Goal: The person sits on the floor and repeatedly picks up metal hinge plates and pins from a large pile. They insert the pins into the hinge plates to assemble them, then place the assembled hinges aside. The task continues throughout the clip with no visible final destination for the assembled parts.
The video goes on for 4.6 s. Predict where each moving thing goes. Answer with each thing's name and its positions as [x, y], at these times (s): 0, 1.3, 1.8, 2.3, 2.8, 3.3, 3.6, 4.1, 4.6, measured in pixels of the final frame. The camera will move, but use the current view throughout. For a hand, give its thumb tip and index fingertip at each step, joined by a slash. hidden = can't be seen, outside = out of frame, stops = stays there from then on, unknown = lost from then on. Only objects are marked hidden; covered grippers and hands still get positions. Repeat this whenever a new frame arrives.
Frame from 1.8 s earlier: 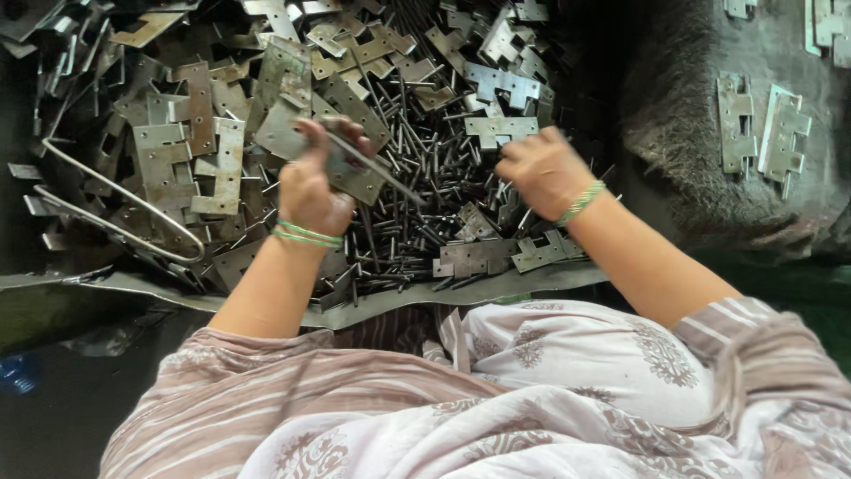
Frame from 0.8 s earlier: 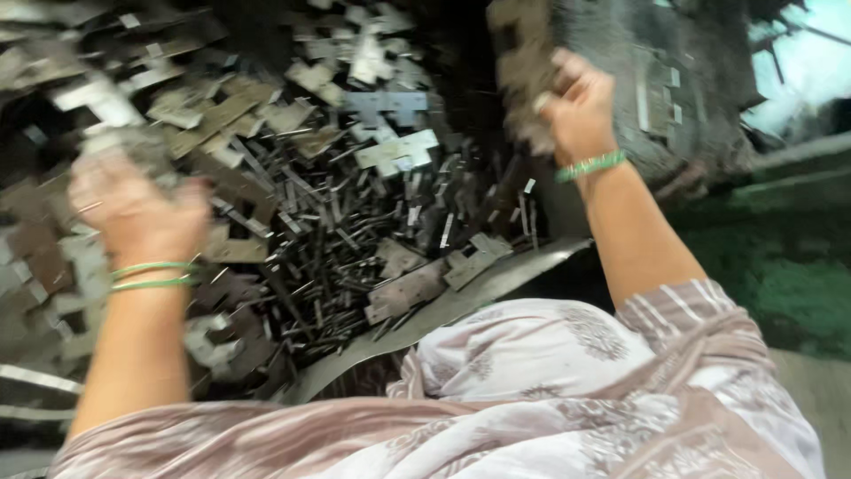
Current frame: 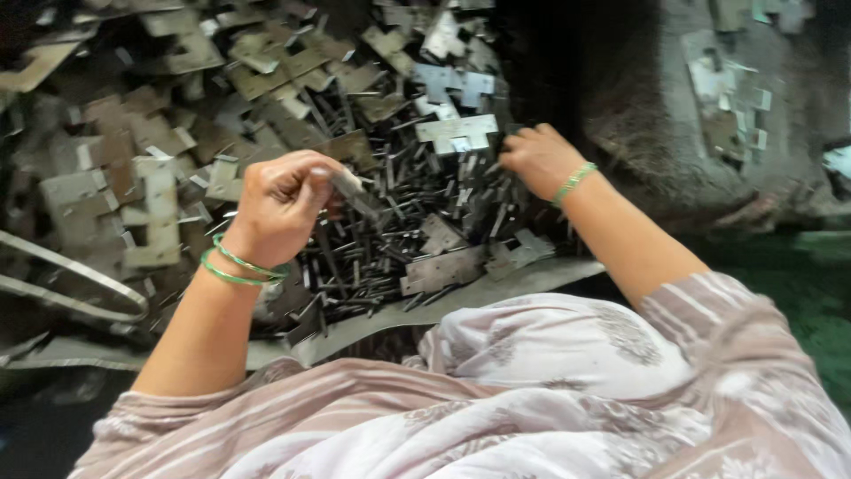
notched steel hinge plate: [351, 189] [341, 194] [461, 159] [728, 121] stops
brownish steel hinge plate: hidden [508, 153] [479, 150] [736, 121] stops
notched steel hinge plate: hidden hidden hidden hidden [327, 179] [302, 154] [360, 182] [366, 191] [529, 102]
brownish steel hinge plate: hidden hidden hidden hidden hidden [455, 159] [484, 186] [501, 170] [541, 99]
left hand: [346, 186]/[351, 179] [359, 161]/[373, 145] [412, 199]/[397, 160] [310, 192]/[293, 149] [348, 181]/[346, 162] [310, 117]/[310, 94] [381, 184]/[387, 176] [378, 162]/[389, 146] [376, 177]/[350, 133]
right hand: [521, 170]/[504, 166] [502, 161]/[483, 113] [497, 169]/[480, 126] [642, 120]/[653, 72] [498, 185]/[481, 174] [490, 189]/[500, 172] [511, 175]/[513, 144] [502, 162]/[499, 127] [555, 139]/[539, 98]

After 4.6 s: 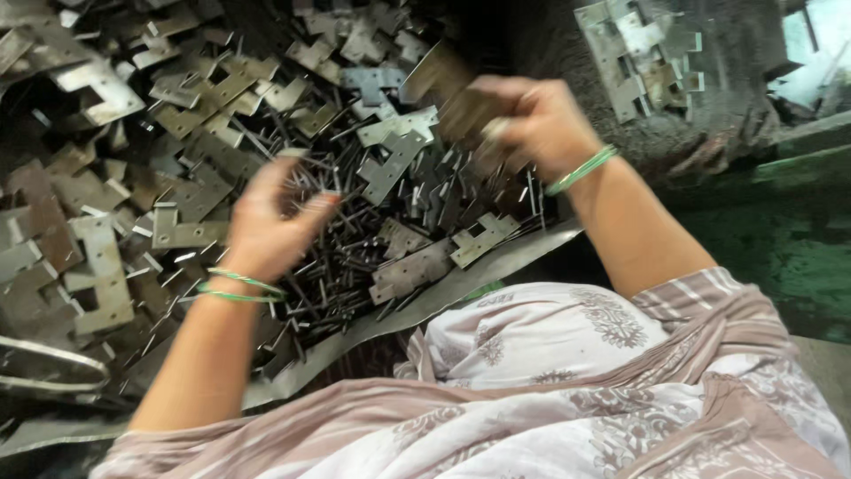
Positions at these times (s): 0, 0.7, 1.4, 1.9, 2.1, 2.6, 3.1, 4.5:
notched steel hinge plate: [459, 106] [707, 83] [707, 83] [707, 83] [707, 83] [707, 83] [707, 83] hidden
brownish steel hinge plate: [471, 101] [701, 84] [701, 84] [701, 84] [701, 84] [701, 84] [701, 84] hidden
notched steel hinge plate: hidden hidden [309, 199] [239, 217] [194, 191] [305, 266] [322, 139] [354, 202]
dark steel hinge plate: hidden hidden hidden [436, 212] [435, 206] [438, 209] [449, 192] [404, 152]
left hand: [329, 202]/[297, 162] [218, 199]/[214, 185] [284, 199]/[302, 185] [189, 184]/[189, 178] [142, 205]/[157, 180] [292, 254]/[311, 245] [309, 158]/[322, 127] [335, 179]/[350, 163]
right hand: [499, 135]/[477, 98] [604, 54]/[594, 32] [433, 150]/[416, 140] [453, 220]/[435, 198] [445, 213]/[436, 198] [445, 225]/[439, 198] [452, 209]/[442, 186] [423, 179]/[400, 118]

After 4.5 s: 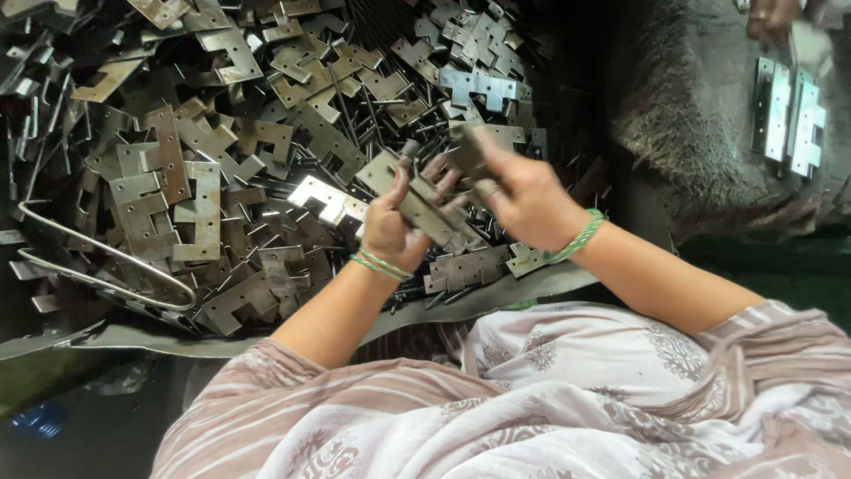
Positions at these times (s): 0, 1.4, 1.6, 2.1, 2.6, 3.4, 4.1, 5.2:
shiny steel hinge plate: [328, 201] hidden [347, 197] [304, 176] [432, 173] [707, 105] stops
notched steel hinge plate: hidden hidden [509, 180] [544, 164] [450, 182] [718, 106] stops
notched steel hinge plate: hidden hidden hidden hidden hidden [379, 110] [415, 171] [267, 210]
left hand: [397, 172]/[412, 158] [323, 135]/[318, 111] [364, 205]/[371, 185] [304, 150]/[321, 144] [447, 175]/[447, 169] [351, 122]/[343, 114] [413, 193]/[397, 174] [272, 176]/[278, 169]
right hand: [484, 187]/[475, 124] [524, 193]/[501, 188] [522, 181]/[509, 169] [542, 148]/[538, 116] [479, 214]/[452, 155] [572, 142]/[566, 103] [510, 200]/[493, 197] [480, 203]/[467, 176]

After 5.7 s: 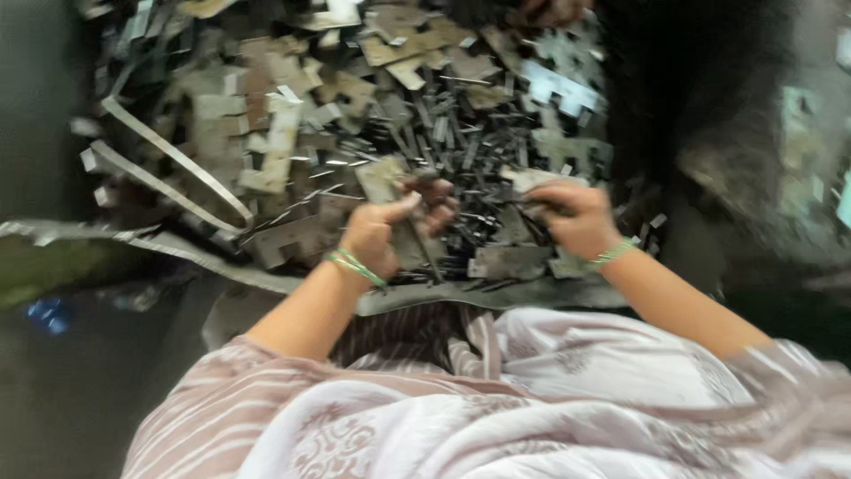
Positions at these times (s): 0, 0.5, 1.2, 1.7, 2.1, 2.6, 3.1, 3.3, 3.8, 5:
notched steel hinge plate: [395, 206] [457, 186] [791, 117] [807, 160] [807, 160] [807, 160] hidden hidden hidden hidden
thin metal hinge pin: [423, 242] [480, 175] hidden hidden hidden hidden hidden hidden hidden hidden
notched steel hinge plate: [539, 184] [470, 181] [826, 119] [815, 161] [815, 161] [815, 161] hidden hidden hidden hidden
notched steel hinge plate: hidden hidden [318, 194] [355, 166] [335, 101] [432, 197] [403, 188] [456, 206] [704, 86] hidden
notched steel hinge plate: hidden hidden [529, 188] [529, 188] [528, 183] [568, 181] [544, 177] [470, 213] [706, 89] hidden
shiny steel hinge plate: hidden hidden hidden hidden hidden hidden hidden hidden [416, 222] [465, 218]
left hand: [415, 197]/[431, 181] [474, 231]/[444, 169] [305, 205]/[310, 187] [351, 175]/[354, 144] [376, 149]/[376, 91] [419, 191]/[422, 180] [405, 159]/[419, 145] [456, 175]/[479, 177] [381, 243]/[392, 196] [436, 221]/[449, 211]
right hand: [543, 212]/[531, 191] [503, 222]/[481, 167] [762, 149]/[803, 113] [671, 142]/[681, 112] [567, 205]/[540, 180] [614, 187]/[610, 167] [534, 184]/[534, 129] [490, 243]/[463, 176] [714, 148]/[747, 80] [542, 224]/[530, 209]

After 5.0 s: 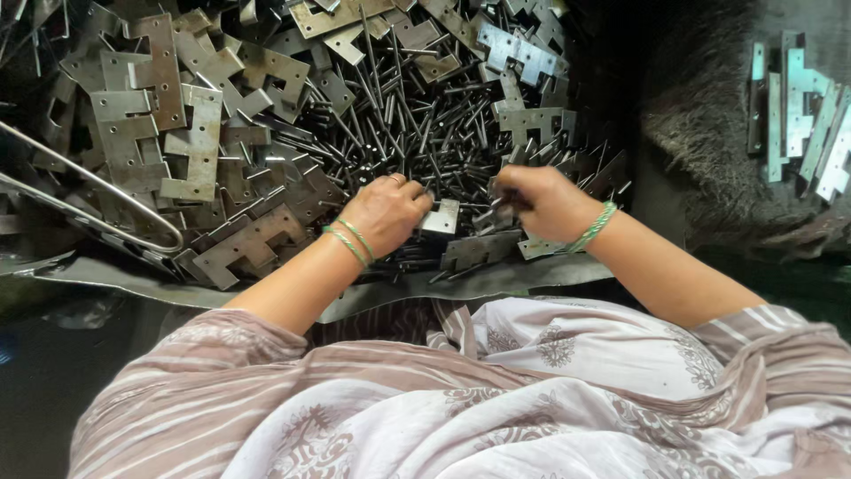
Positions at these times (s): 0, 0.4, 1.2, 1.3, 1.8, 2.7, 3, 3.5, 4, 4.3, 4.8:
shiny steel hinge plate: [432, 214] [363, 129] [425, 162] [430, 150] [290, 128] [687, 68] [809, 84] [769, 102] hidden hidden hidden
notched steel hinge plate: [497, 213] [577, 146] [534, 183] [546, 178] [525, 175] [703, 69] [815, 85] [778, 102] hidden hidden hidden
notched steel hinge plate: hidden hidden hidden hidden hidden hidden [315, 247] [338, 78] [410, 235] [375, 233] [349, 207]
dull grey hinge plate: [481, 250] [481, 250] [481, 250] [481, 250] [481, 250] [481, 250] [481, 250] [474, 255] [511, 183] [528, 164] [511, 170]
left hand: [408, 215]/[421, 203] [348, 144]/[358, 125] [406, 154]/[420, 146] [411, 145]/[423, 136] [301, 99]/[306, 93] [361, 205]/[367, 155] [337, 212]/[342, 184] [285, 105]/[256, 78] [387, 237]/[420, 204] [388, 242]/[410, 214] [367, 190]/[382, 165]
right hand: [516, 209]/[502, 195] [597, 116]/[597, 115] [535, 178]/[527, 155] [543, 170]/[536, 153] [531, 179]/[523, 169] [659, 127]/[673, 73] [764, 127]/[793, 69] [505, 261]/[476, 233] [526, 194]/[532, 170] [535, 181]/[533, 155] [525, 186]/[509, 164]

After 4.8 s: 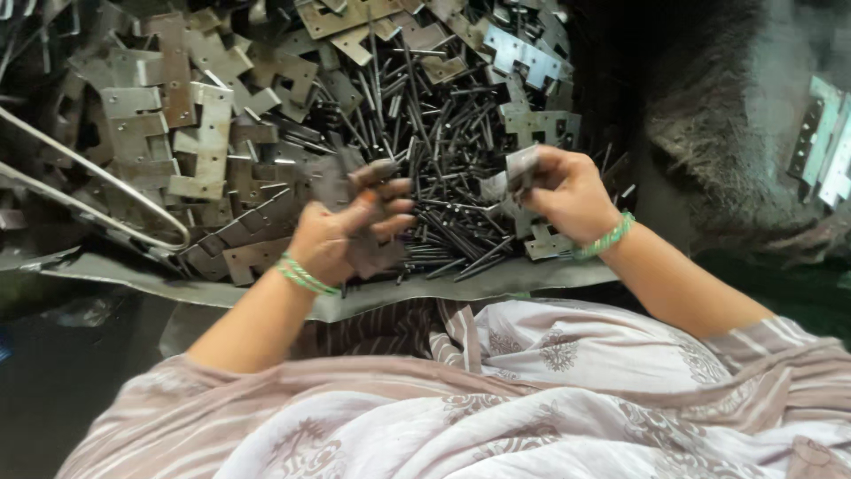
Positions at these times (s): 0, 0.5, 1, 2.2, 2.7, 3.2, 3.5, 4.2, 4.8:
notched steel hinge plate: [348, 213] [427, 200] [614, 79] [746, 105] stops
dull grey hinge plate: [513, 177] [454, 208] [623, 80] [759, 106] stops
notched steel hinge plate: hidden hidden [308, 243] [326, 147] [452, 202] [324, 164] [441, 204] [503, 192] [780, 99]
notched steel hinge plate: hidden hidden hidden [521, 192] [528, 192] [523, 200] [455, 197] [515, 188] [789, 98]
left hand: [367, 195]/[383, 169] [436, 203]/[450, 181] [303, 244]/[304, 202] [372, 185]/[378, 121] [461, 205]/[462, 199] [316, 127]/[338, 112] [407, 166]/[447, 171] [386, 209]/[398, 172] [350, 227]/[359, 208]
right hand: [527, 193]/[511, 172] [477, 236]/[446, 177] [630, 128]/[638, 81] [533, 224]/[544, 157] [547, 218]/[539, 182] [542, 181]/[545, 146] [465, 221]/[459, 142] [524, 217]/[516, 178] [779, 129]/[809, 88]

